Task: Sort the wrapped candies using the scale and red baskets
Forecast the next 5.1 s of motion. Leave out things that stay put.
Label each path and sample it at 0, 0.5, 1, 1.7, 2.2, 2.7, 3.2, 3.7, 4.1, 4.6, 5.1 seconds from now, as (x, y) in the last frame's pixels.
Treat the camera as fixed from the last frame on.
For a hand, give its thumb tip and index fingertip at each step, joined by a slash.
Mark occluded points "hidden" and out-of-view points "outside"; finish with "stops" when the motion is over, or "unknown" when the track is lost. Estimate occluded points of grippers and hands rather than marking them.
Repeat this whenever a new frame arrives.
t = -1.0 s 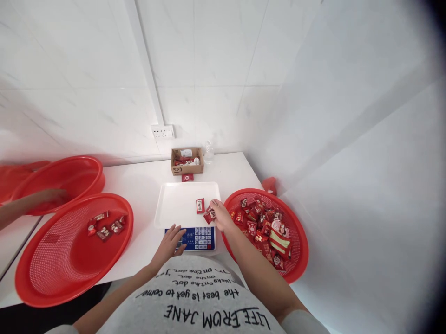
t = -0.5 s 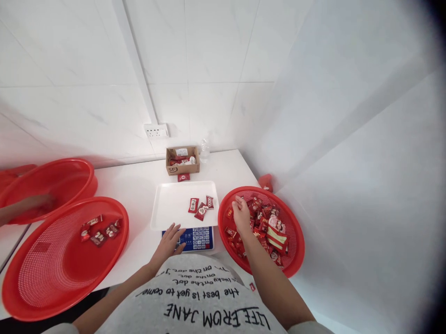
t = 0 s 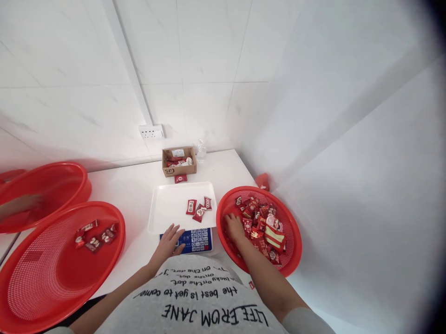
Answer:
bunch of red and white wrapped candies: (198, 209) (198, 209) (198, 209) (192, 202) (183, 210) (183, 210) (186, 200) (184, 204) stops
red and gold wrapped candies: hidden (228, 209) (195, 209) stops
left hand: (182, 243)/(184, 231) (181, 242)/(183, 231) (186, 239)/(189, 227) (203, 215)/(207, 206) (180, 211)/(184, 205) (180, 217)/(177, 204) (198, 210)/(195, 194) (182, 217)/(181, 204) (138, 235)/(126, 223) (130, 253)/(128, 231) unknown
right hand: (228, 224)/(223, 219) (232, 208)/(231, 204) (228, 220)/(228, 212) (226, 236)/(225, 224) (226, 236)/(225, 224) (226, 236)/(225, 224) (227, 236)/(225, 224) (227, 234)/(225, 224) (227, 235)/(226, 225) (221, 228)/(224, 220) (220, 228)/(221, 225)

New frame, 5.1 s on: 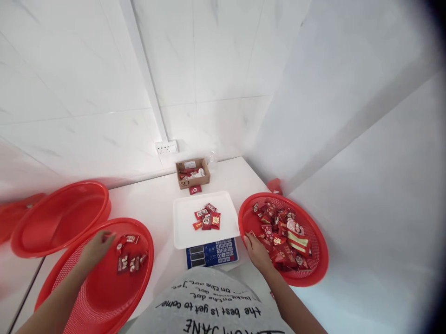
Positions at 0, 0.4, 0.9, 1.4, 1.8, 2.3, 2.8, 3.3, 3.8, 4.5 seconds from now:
red plastic basket: (61, 218) (63, 219) (91, 209) (139, 197) (144, 192) (140, 194) stops
bunch of red and white wrapped candies: (205, 216) (205, 216) (205, 216) (205, 216) (205, 216) (205, 216) (203, 217) (174, 204) (144, 206) (144, 206)

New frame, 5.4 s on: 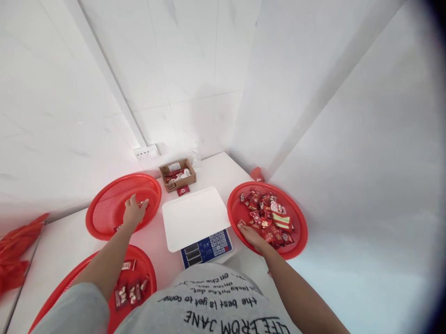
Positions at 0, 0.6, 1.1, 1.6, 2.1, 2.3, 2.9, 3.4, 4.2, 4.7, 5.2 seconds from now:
bunch of red patterned candies: hidden hidden hidden hidden (240, 217) (252, 211) (212, 214) (200, 214) stops
left hand: (148, 199)/(138, 195) (189, 234)/(186, 222) (190, 238)/(188, 227) (191, 238)/(190, 228) (194, 241)/(193, 232) (195, 243)/(195, 233) (195, 247)/(195, 236) (195, 249)/(195, 238) (195, 252)/(195, 241) stops
right hand: (239, 226)/(236, 227) (243, 217)/(244, 207) (238, 212)/(241, 199) (235, 220)/(233, 212) (240, 218)/(236, 214) (247, 209)/(247, 207) (215, 204)/(215, 199) (243, 232)/(242, 220) (248, 220)/(248, 216) (246, 221)/(242, 215) (251, 225)/(248, 218)

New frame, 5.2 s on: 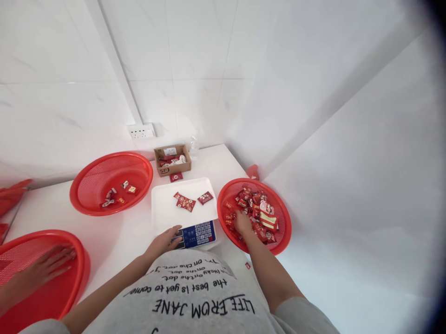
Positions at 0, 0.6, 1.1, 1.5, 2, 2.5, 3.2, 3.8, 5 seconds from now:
bunch of red patterned candies: (188, 201) (188, 201) (188, 201) (188, 201) (188, 201) (194, 197) (202, 191) (184, 197) (188, 198)
red candy with white dots: hidden (201, 208) (195, 211) (195, 211) (195, 211) (195, 211) (201, 192) (179, 212) (179, 212)
small orange-red wrapped candy: hidden hidden hidden (225, 200) (204, 198) stops
left hand: (179, 238)/(181, 228) (179, 238)/(182, 228) (177, 238)/(181, 229) (178, 238)/(182, 229) (184, 228)/(187, 218) (200, 211)/(198, 194) (209, 199)/(207, 190) (189, 198)/(189, 198) (196, 216)/(195, 196)
right hand: (238, 219)/(235, 212) (223, 205)/(223, 197) (228, 222)/(226, 217) (226, 205)/(226, 197) (221, 226)/(223, 215) stops

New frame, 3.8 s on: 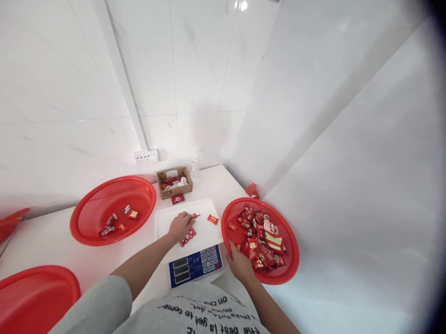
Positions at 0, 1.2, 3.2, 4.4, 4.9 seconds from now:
bunch of red patterned candies: (188, 220) (192, 221) (55, 329) (89, 283) (89, 283)
small orange-red wrapped candy: (213, 219) (213, 219) (213, 219) (220, 223) (162, 230)
left hand: (194, 220)/(193, 221) (202, 241)/(199, 218) (73, 278)/(75, 287) (209, 224)/(212, 224) (154, 230)/(153, 235)

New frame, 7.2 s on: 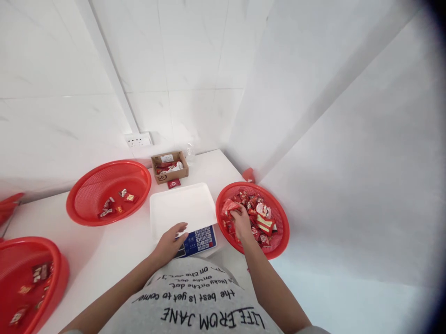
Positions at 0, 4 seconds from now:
bunch of red candy packets: (231, 207) (182, 219)
left hand: (187, 232)/(188, 225) (179, 236)/(182, 232)
right hand: (230, 211)/(232, 203) (230, 234)/(228, 231)

